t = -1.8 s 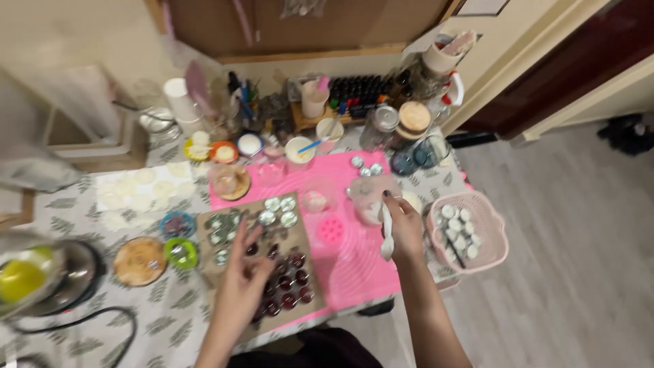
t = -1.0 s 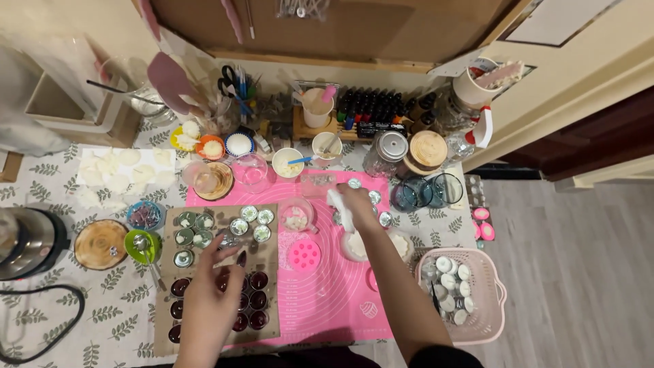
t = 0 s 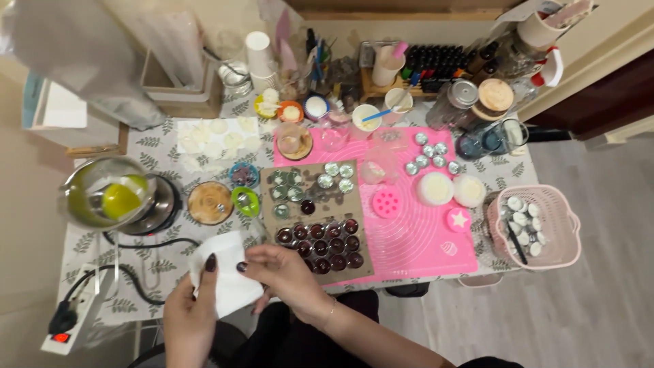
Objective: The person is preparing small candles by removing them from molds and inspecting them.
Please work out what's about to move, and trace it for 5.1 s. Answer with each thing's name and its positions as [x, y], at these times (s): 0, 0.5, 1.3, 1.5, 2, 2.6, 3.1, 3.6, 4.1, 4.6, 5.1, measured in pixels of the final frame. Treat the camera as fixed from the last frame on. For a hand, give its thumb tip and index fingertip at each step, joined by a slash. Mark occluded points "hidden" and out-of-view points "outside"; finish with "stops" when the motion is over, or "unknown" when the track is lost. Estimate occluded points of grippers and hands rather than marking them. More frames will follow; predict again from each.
white paper tissue: [227, 272] [214, 276] [256, 272] [262, 268] [273, 276] [279, 282] [279, 287] [267, 287] [330, 263] [437, 257] [424, 250]
left hand: [212, 267]/[222, 272] [203, 268]/[219, 275] [247, 260]/[254, 256] [252, 256]/[260, 253] [248, 277]/[258, 269] [265, 282]/[273, 274] [265, 290]/[273, 277] [246, 282]/[257, 269] [273, 277]/[282, 254] [277, 242]/[281, 230] [280, 234]/[304, 246]
right hand: [243, 269]/[240, 261] [228, 276]/[221, 275] [263, 268]/[260, 258] [272, 264]/[268, 252] [308, 251]/[296, 245] [286, 277]/[287, 272] [286, 284]/[286, 274] [276, 283]/[276, 277] [334, 260]/[336, 256] [443, 257]/[440, 252] [424, 251]/[433, 245]

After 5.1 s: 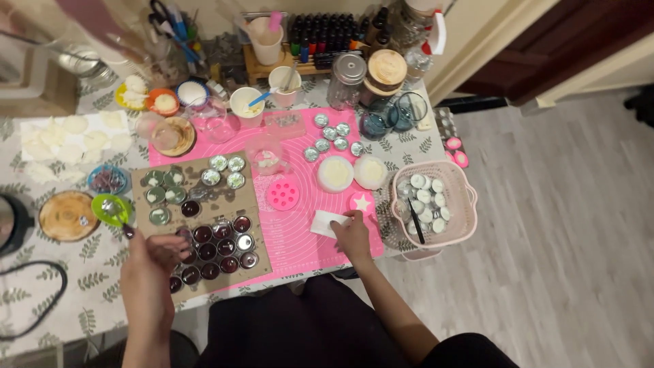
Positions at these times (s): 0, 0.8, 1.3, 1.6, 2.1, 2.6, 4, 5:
white paper tissue: [328, 224] [328, 212] [328, 216] [317, 237] [311, 242] stops
pink silicone mold with holes: [282, 194] [282, 194] [282, 194] [282, 194] [285, 194] [340, 217] [355, 231] [355, 231]
large round white mold with wax: [335, 173] [335, 173] [335, 173] [335, 173] [335, 173] [335, 173] [333, 166] [285, 182]
left hand: [136, 233]/[176, 241] [142, 262]/[151, 250] [229, 231]/[223, 215] [367, 358]/[394, 301] [229, 250]/[191, 213] [231, 247]/[212, 220] [202, 210]/[180, 186] [245, 198]/[256, 184]
right hand: [331, 225]/[343, 217] [339, 206]/[348, 190] [347, 209]/[348, 201] [324, 220]/[323, 216] [281, 216]/[299, 174] [333, 234]/[352, 198] [321, 185]/[347, 152] [316, 189]/[320, 137]

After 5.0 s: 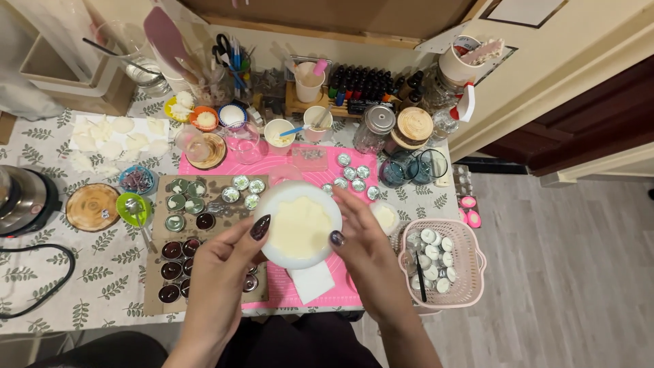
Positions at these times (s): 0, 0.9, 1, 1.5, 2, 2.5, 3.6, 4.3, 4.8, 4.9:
large round white mold with wax: [299, 225] [291, 246] [292, 248] [298, 238] [306, 242] [322, 238] [400, 202] [417, 161] [409, 156] [410, 158]
small round white mold with wax: [384, 217] [384, 217] [384, 217] [384, 217] [372, 215] [385, 199] [422, 193] [441, 150] [439, 157] [443, 165]
left hand: [258, 233]/[271, 219] [248, 241]/[272, 245] [249, 243]/[273, 247] [261, 243]/[276, 242] [271, 246]/[285, 246] [291, 240]/[300, 247] [383, 206]/[380, 206] [388, 166]/[390, 169] [380, 161]/[381, 166] [382, 161]/[380, 161]
right hand: [328, 239]/[341, 188] [339, 251]/[315, 234] [339, 251]/[316, 233] [349, 242]/[328, 226] [356, 232]/[389, 200] [369, 218]/[400, 188] [410, 208]/[436, 189] [425, 166]/[451, 138] [424, 186]/[456, 150] [430, 184]/[447, 176]

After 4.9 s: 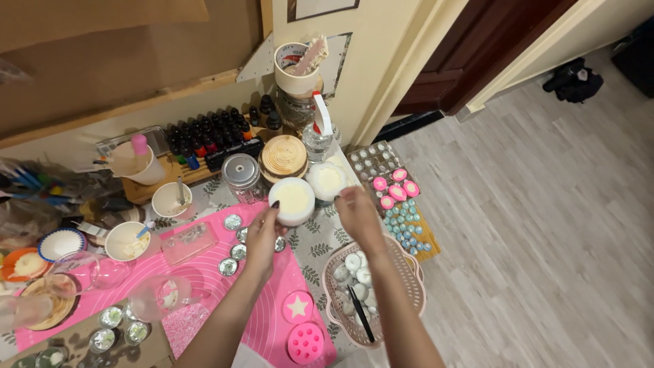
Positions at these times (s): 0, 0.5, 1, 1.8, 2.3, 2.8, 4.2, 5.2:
pink star silicone mold: [297, 306] [297, 306] [297, 306] [297, 306] [316, 310] [302, 315] outside outside
pink basket of tealights: [370, 291] [370, 291] [370, 291] [366, 260] [366, 246] stops
white wax star: [297, 306] [297, 306] [297, 306] [297, 306] [316, 311] [301, 315] outside outside
left hand: [273, 210]/[275, 205] [282, 212]/[276, 197] [280, 215]/[275, 204] [247, 339]/[247, 319] outside/[256, 364] [245, 364]/[250, 338] outside outside
right hand: [336, 206]/[349, 188] [319, 212]/[317, 200] [321, 234]/[325, 216] [388, 291]/[384, 282] [317, 328]/[345, 300] [288, 335]/[308, 300] outside outside

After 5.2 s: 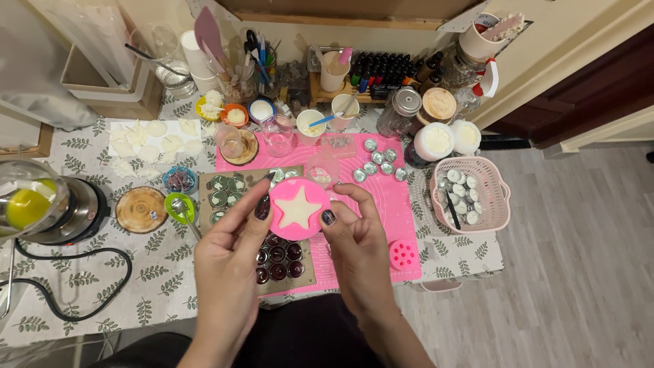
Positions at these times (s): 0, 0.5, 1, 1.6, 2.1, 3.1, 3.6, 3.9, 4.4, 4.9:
pink star silicone mold: [298, 209] [308, 225] [300, 226] [295, 194] [331, 198] [350, 171] [336, 181] [335, 182] [376, 152] [358, 148]
white wax star: [297, 209] [308, 226] [300, 227] [296, 194] [331, 197] [350, 170] [336, 181] [335, 182] [377, 152] [359, 148]
left hand: [260, 211]/[260, 185] [287, 215]/[299, 202] [280, 213]/[288, 201] [246, 188]/[274, 185] [311, 188]/[308, 184] [327, 174]/[333, 162] [316, 182]/[321, 182] [312, 178]/[311, 178] [314, 167]/[320, 167] [320, 128]/[346, 144]
right hand: [326, 219]/[334, 186] [328, 215]/[318, 202] [322, 209]/[313, 204] [310, 218]/[296, 199] [340, 218]/[334, 212] [357, 186]/[352, 179] [343, 192]/[337, 191] [343, 192]/[335, 190] [395, 173]/[376, 151] [383, 163]/[361, 151]

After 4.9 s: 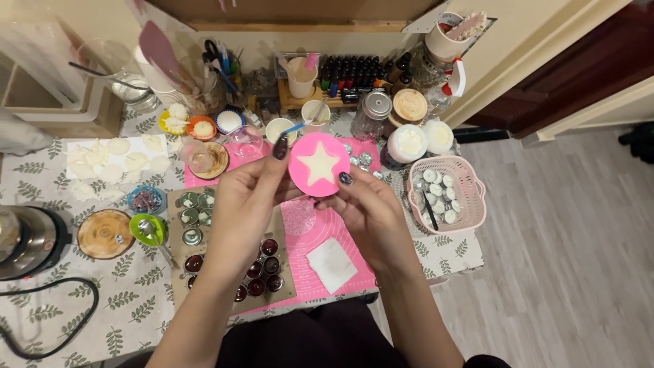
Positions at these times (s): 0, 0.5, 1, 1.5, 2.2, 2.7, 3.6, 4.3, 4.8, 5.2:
pink star silicone mold: [319, 165] [306, 198] [293, 212] [309, 215] [303, 209] [303, 211] [306, 217] [308, 224] [298, 225] [296, 228]
white wax star: [320, 165] [306, 199] [293, 213] [311, 216] [304, 210] [303, 211] [306, 217] [312, 223] [301, 223] [300, 229]
left hand: [274, 148]/[306, 161] [266, 184]/[286, 190] [250, 194]/[270, 196] [262, 201]/[279, 199] [275, 201]/[285, 201] [268, 198]/[282, 201] [265, 204]/[282, 209] [280, 212]/[296, 209] [275, 205]/[290, 210] [274, 206]/[290, 206]
right hand: [345, 179]/[323, 167] [344, 201]/[314, 185] [334, 212]/[310, 199] [345, 210]/[317, 194] [336, 213]/[318, 203] [342, 210]/[324, 200] [346, 218]/[320, 202] [332, 232]/[320, 213] [325, 237]/[316, 223] [319, 243]/[307, 224]

